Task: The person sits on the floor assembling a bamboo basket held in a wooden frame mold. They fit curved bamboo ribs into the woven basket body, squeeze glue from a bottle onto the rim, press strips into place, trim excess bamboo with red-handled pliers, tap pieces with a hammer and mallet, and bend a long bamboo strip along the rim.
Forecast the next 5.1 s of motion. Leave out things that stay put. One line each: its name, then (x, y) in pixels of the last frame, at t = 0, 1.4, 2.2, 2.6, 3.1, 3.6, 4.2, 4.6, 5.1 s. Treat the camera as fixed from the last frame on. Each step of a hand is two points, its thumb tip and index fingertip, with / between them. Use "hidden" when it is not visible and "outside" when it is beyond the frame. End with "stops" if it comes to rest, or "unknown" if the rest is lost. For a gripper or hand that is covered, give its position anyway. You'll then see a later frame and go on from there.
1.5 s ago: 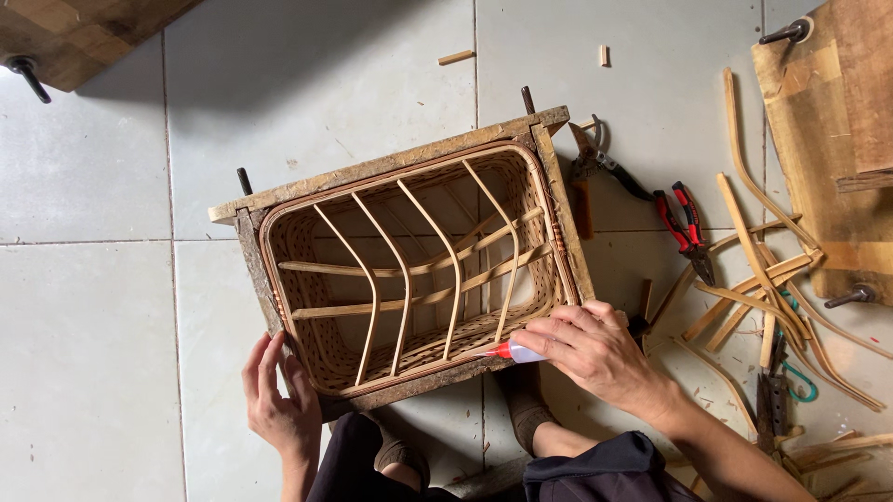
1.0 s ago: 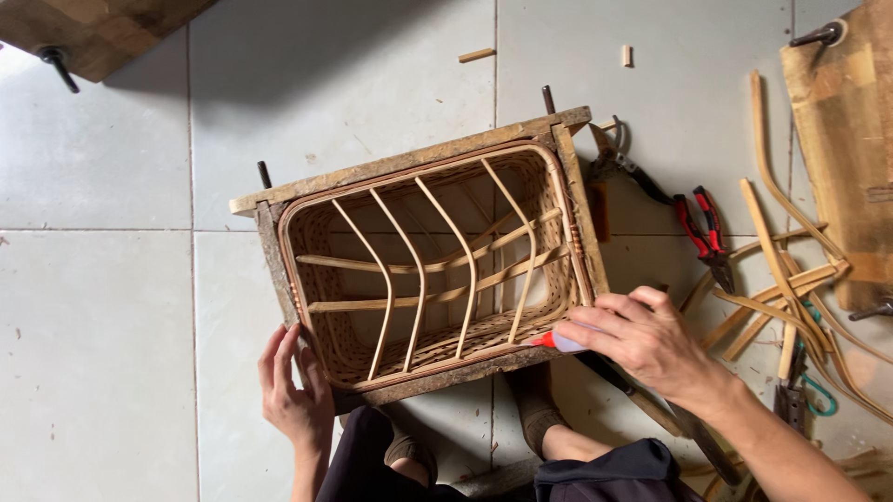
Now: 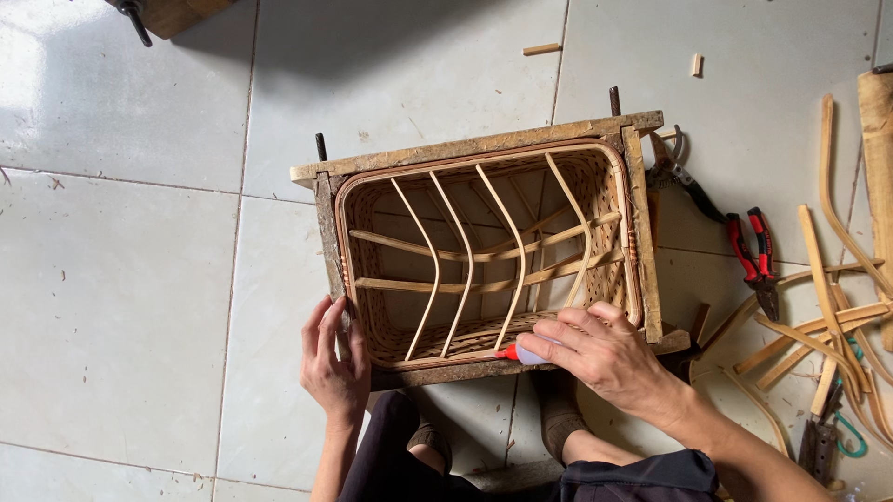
small glue bottle with red cap: (526, 353) (470, 355) (650, 302) (698, 264) (681, 255) stops
red-handled pliers: (756, 264) (756, 264) (756, 264) (756, 264) (740, 243) (729, 199) (504, 279) (498, 289) (505, 281)
left hand: (352, 322)/(340, 298) (363, 327)/(346, 303) (352, 336)/(338, 315) (320, 336)/(306, 322) (325, 353)/(312, 335) (434, 315)/(438, 261) (498, 284)/(489, 263) (489, 285)/(480, 266) (476, 252)/(473, 218)
right hand: (551, 356)/(525, 340) (502, 360)/(478, 336) (638, 321)/(638, 284) (684, 258)/(681, 251) (714, 249)/(757, 208) (741, 180)/(707, 168) (490, 257)/(475, 209) (480, 256)/(469, 229) (487, 249)/(485, 248)

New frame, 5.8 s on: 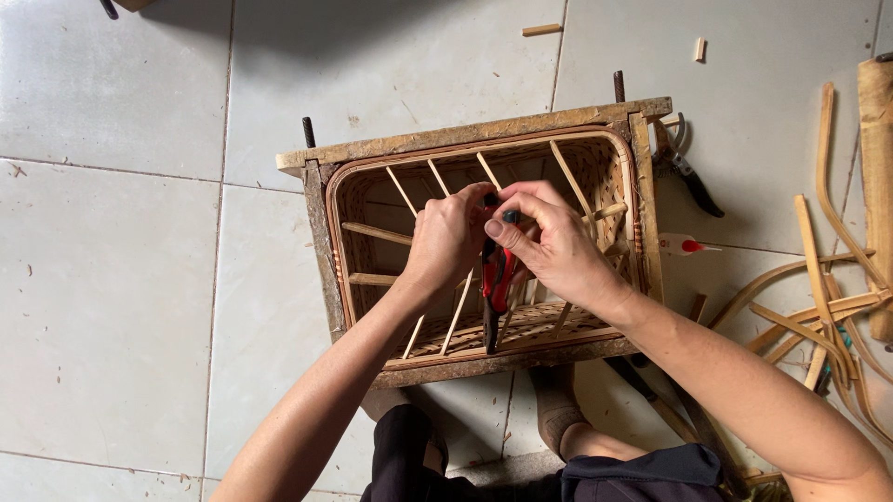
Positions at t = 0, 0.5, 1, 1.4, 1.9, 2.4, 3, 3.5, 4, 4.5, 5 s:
red-handled pliers: (497, 276) (492, 277) (492, 276) (495, 281) (495, 282) (498, 283) (501, 278) (506, 274) (501, 275) (499, 278) (512, 307)
left hand: (484, 220)/(487, 185) (474, 223)/(484, 189) (480, 215)/(482, 197) (480, 209)/(477, 203) (489, 224)/(490, 197) (496, 253)/(501, 194) (534, 301)/(481, 186) (532, 289)/(481, 182) (530, 296)/(478, 190) (528, 298)/(472, 195) (522, 318)/(466, 226)
right hand: (490, 227)/(498, 220) (474, 221)/(491, 230) (483, 216)/(493, 229) (493, 229)/(500, 239) (490, 240)/(501, 242) (488, 262)/(501, 256) (489, 250)/(512, 190) (493, 240)/(493, 196) (487, 243)/(492, 214) (475, 253)/(486, 216) (552, 286)/(520, 243)

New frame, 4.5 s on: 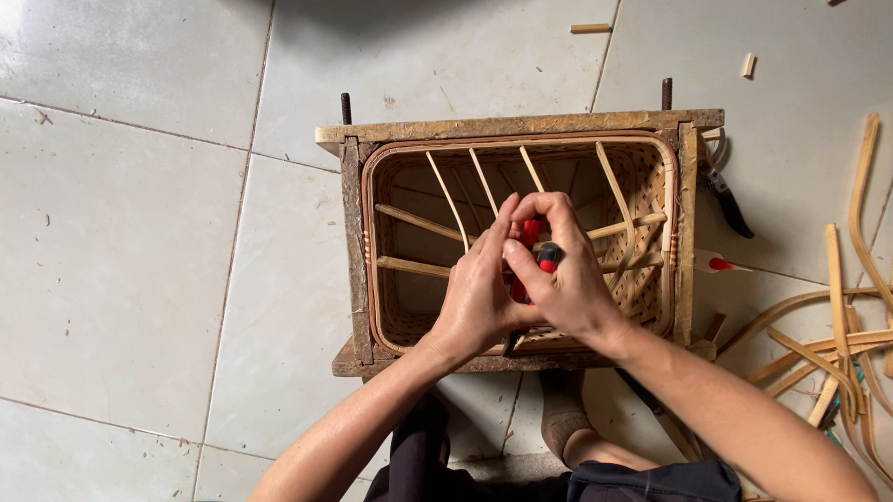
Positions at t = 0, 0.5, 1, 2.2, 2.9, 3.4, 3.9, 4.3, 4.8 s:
small glue bottle with red cap: (710, 262) (710, 262) (710, 262) (710, 262) (680, 272) (607, 300) (501, 342) (497, 342) (552, 323)
red-handled pliers: (526, 279) (531, 309) (536, 325) (811, 317) (739, 374) stops
left hand: (553, 303)/(509, 192) (544, 322)/(497, 223) (385, 341)/(340, 312) (311, 323)/(279, 282) unknown
right hand: (505, 252)/(520, 216) (575, 292)/(547, 246) (564, 302)/(552, 266) (777, 346)/(800, 325) (681, 277)/(696, 257) (595, 321)/(614, 289) (506, 367)/(495, 326) (511, 367)/(491, 326) (553, 356)/(536, 312)

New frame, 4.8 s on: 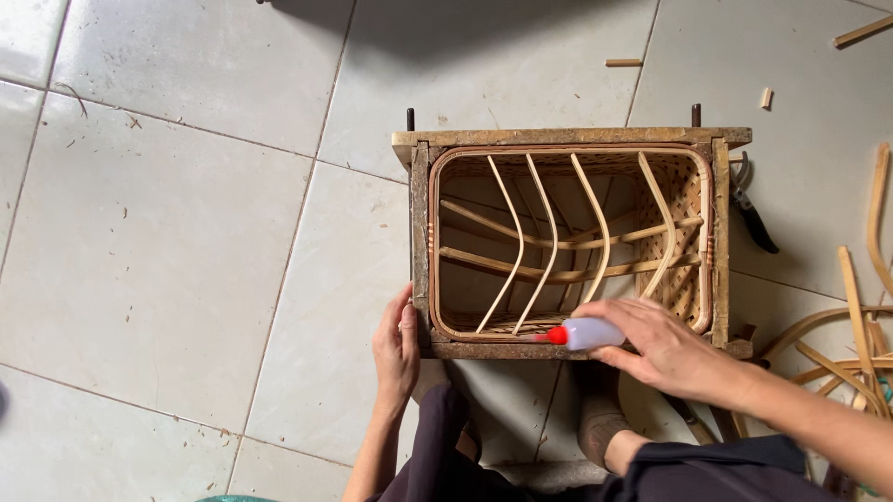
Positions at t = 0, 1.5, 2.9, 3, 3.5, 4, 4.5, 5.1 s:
small glue bottle with red cap: (585, 333) (460, 370) (452, 258) (452, 268) (452, 287) (451, 298) (453, 320) (455, 345)
right hand: (588, 363)/(570, 321) (460, 375)/(445, 366) (455, 256)/(444, 271) (456, 265)/(443, 279) (454, 284)/(438, 298) (454, 297)/(436, 308) (456, 319)/(434, 320) (462, 344)/(442, 352)

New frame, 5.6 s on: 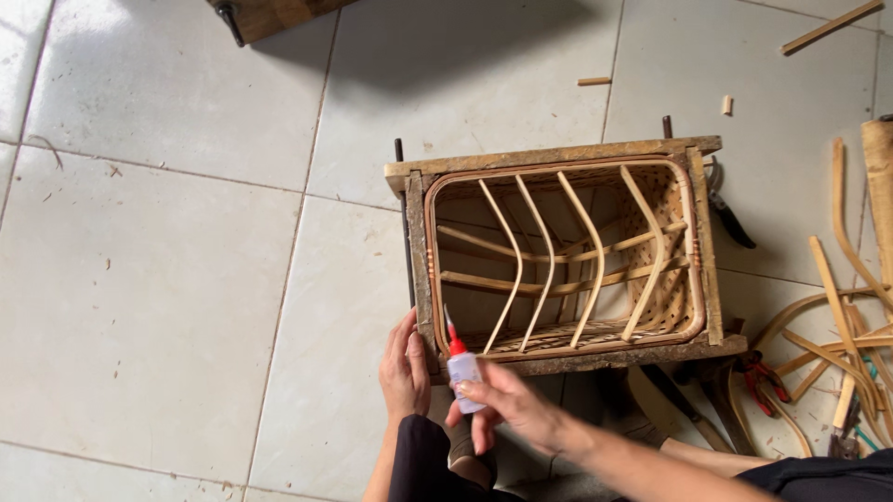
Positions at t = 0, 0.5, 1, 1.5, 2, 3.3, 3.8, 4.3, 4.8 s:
small glue bottle with red cap: (465, 378) (545, 187) (514, 191) (550, 182) (562, 186) (618, 186) (646, 183) (661, 185) (696, 284)
left hand: (413, 333)/(414, 310) (395, 346)/(396, 328) (390, 360)/(391, 343) (387, 363)/(387, 346) (381, 367)/(380, 351) (362, 377)/(361, 364) (357, 371)/(357, 358) (355, 366)/(355, 354) (350, 352)/(351, 340)
right hand: (469, 375)/(455, 376) (548, 213)/(538, 175) (526, 206)/(507, 176) (573, 177)/(545, 167) (595, 181)/(560, 173) (640, 184)/(611, 179) (662, 188)/(641, 176) (676, 190)/(654, 176) (681, 292)/(705, 266)

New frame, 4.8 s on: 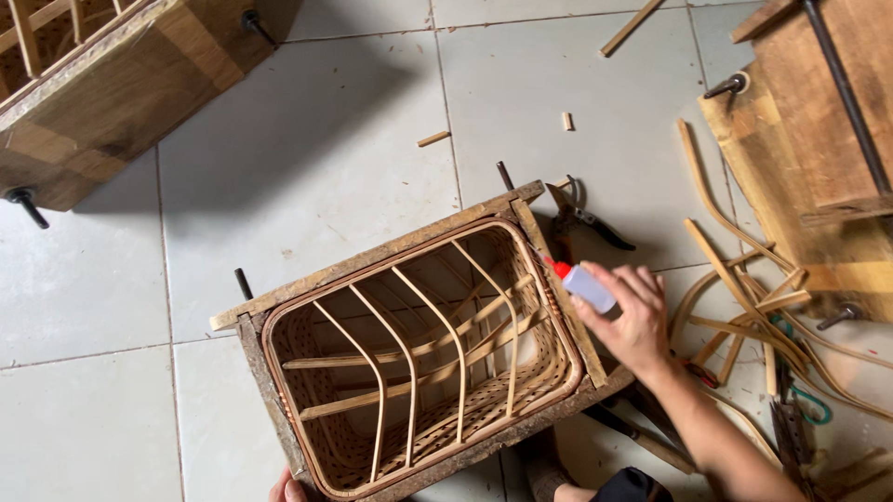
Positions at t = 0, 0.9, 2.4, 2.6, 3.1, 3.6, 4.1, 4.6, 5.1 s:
small glue bottle with red cap: (585, 287) (566, 296) (609, 384) (620, 396) (570, 406) (578, 400) (506, 411) (485, 412) (498, 409)
left hand: (284, 458)/(287, 441) (276, 456)/(280, 439) (273, 470)/(277, 452) (275, 471)/(277, 455) (280, 468)/(279, 456) (283, 472)/(284, 458) (291, 450)/(289, 435) (296, 442)/(297, 425) (298, 439)/(297, 422)
right hand: (574, 298)/(587, 268) (556, 309)/(575, 282) (596, 392)/(615, 367) (607, 403)/(624, 376) (588, 418)/(566, 385) (602, 405)/(575, 378) (522, 426)/(499, 391) (505, 426)/(472, 394) (515, 424)/(486, 388)

